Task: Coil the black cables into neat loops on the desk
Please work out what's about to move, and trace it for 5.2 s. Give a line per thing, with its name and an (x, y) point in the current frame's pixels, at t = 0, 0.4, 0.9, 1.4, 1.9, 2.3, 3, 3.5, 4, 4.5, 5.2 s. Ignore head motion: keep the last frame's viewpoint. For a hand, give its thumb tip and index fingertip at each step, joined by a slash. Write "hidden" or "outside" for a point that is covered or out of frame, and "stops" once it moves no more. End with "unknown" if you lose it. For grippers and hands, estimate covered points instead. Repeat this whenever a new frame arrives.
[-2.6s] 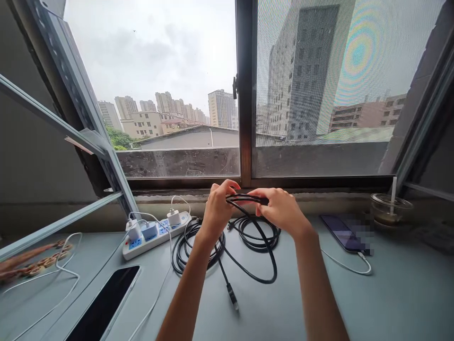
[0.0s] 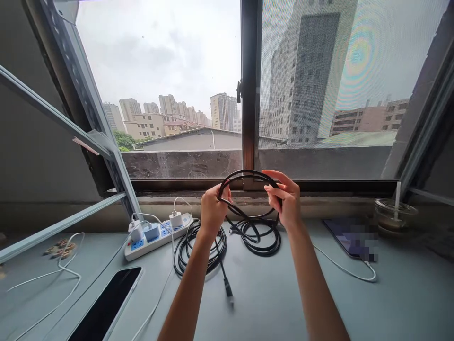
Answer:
black HDMI cable: (250, 199) (244, 211) (260, 199) (259, 179) (228, 193) (229, 205) (235, 183) (245, 189) (254, 207) (264, 226) (264, 229)
left hand: (232, 184)/(233, 200) (218, 195)/(225, 194) (246, 201)/(238, 225) (252, 189)/(260, 201) (210, 190)/(215, 184) (227, 189)/(230, 185) (219, 181)/(209, 203) (228, 179)/(219, 198) (238, 190)/(234, 204) (251, 222)/(250, 217) (245, 224)/(247, 214)
right hand: (264, 187)/(258, 170) (236, 217)/(240, 176) (269, 187)/(263, 168) (273, 183)/(276, 165) (249, 189)/(265, 161) (245, 189)/(240, 197) (251, 184)/(249, 180) (256, 192)/(246, 172) (263, 197)/(259, 184) (266, 208)/(267, 209) (271, 217)/(272, 217)

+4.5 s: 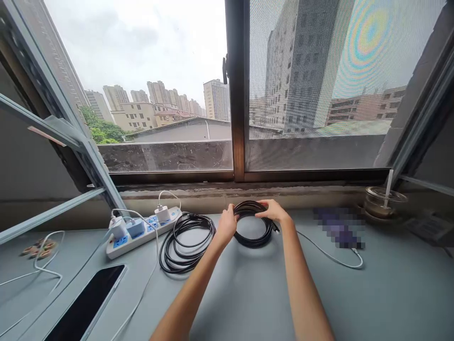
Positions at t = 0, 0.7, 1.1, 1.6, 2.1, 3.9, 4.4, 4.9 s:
black HDMI cable: (187, 240) (187, 240) (187, 240) (187, 240) (187, 240) (186, 238) (177, 205) (164, 182)
left hand: (239, 216)/(238, 210) (234, 218)/(236, 207) (234, 221)/(235, 212) (235, 220)/(235, 213) (237, 219)/(236, 213) (205, 213)/(206, 220) (156, 171)/(161, 175) (139, 163)/(154, 162)
right hand: (255, 201)/(256, 201) (261, 209)/(263, 209) (262, 207)/(263, 207) (258, 209)/(258, 209) (259, 208)/(259, 210) (258, 194)/(254, 193) (248, 203)/(246, 204) (190, 228)/(198, 208)

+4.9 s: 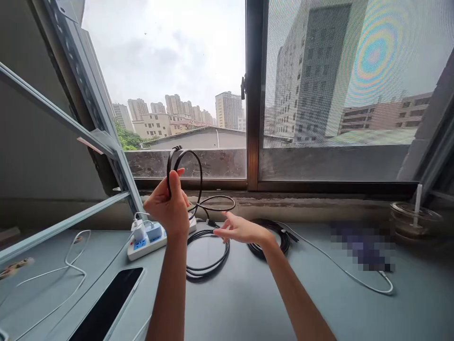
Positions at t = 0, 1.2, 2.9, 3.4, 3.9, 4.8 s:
black HDMI cable: (193, 188) (165, 191) (241, 188) (259, 183) (285, 177) (229, 218)
left hand: (175, 170)/(185, 169) (89, 184)/(119, 186) (106, 179)/(133, 183) unknown
right hand: (211, 232)/(216, 214) (190, 236)/(193, 206) unknown

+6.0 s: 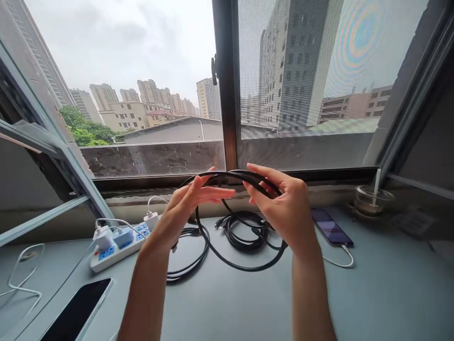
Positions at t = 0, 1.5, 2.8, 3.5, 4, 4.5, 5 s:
black HDMI cable: (240, 216) (217, 198) (245, 196) (224, 185) (216, 201) (222, 204) (230, 207)
left hand: (205, 177)/(221, 170) (185, 186)/(164, 220) (235, 196)/(237, 225) (199, 175)/(202, 188) (183, 172)/(196, 196) (197, 174)/(203, 195) (215, 185)/(224, 182)
right hand: (247, 186)/(246, 167) (236, 190)/(237, 172) (254, 185)/(253, 162) (236, 173)/(241, 163) (239, 172)/(224, 166) (233, 180)/(228, 166) (241, 174)/(236, 171)

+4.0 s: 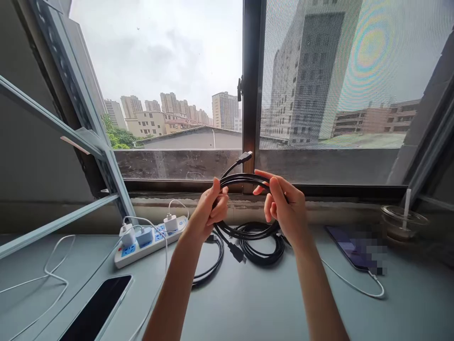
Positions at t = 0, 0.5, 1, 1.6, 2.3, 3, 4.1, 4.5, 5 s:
black HDMI cable: (247, 206) (252, 208) (259, 212) (242, 214) (243, 215) (239, 218) (269, 206) (281, 198) (264, 206)
left hand: (220, 176)/(226, 199) (231, 179)/(233, 198) (247, 190)/(251, 188) (237, 191)/(225, 207) (233, 185)/(231, 181) (229, 187)/(217, 202) (263, 200)/(257, 208) (262, 193)/(268, 213) (245, 189)/(235, 212)
right hand: (271, 179)/(254, 173) (263, 187)/(258, 173) (270, 182)/(265, 179) (255, 185)/(263, 171) (256, 185)/(259, 177) (248, 192)/(254, 195) (286, 183)/(279, 181) (305, 184)/(299, 183) (282, 191)/(282, 183)

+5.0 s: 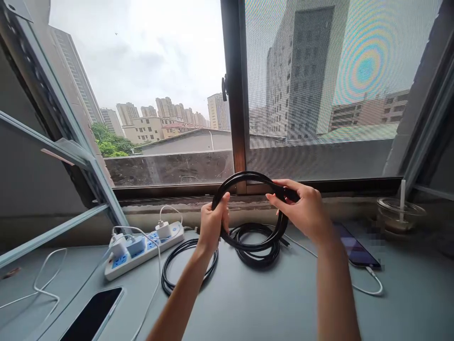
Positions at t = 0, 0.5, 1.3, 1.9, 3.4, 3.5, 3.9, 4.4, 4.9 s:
black HDMI cable: (250, 210) (260, 237) (261, 239) (263, 242) (258, 240) stops
left hand: (230, 193)/(221, 218) (243, 235)/(241, 222) (241, 236)/(237, 233) (259, 242)/(257, 228) (283, 260)/(279, 254) (282, 257)/(279, 255) (282, 256)/(278, 258) (285, 262)/(280, 259) (286, 258)/(282, 257)
right hand: (268, 194)/(269, 184) (273, 223)/(275, 224) (273, 225)/(275, 225) (274, 228)/(276, 228) (276, 228)/(278, 229) (275, 227)/(278, 229) (275, 228)/(276, 229) (277, 228)/(279, 229) (276, 226)/(276, 226)

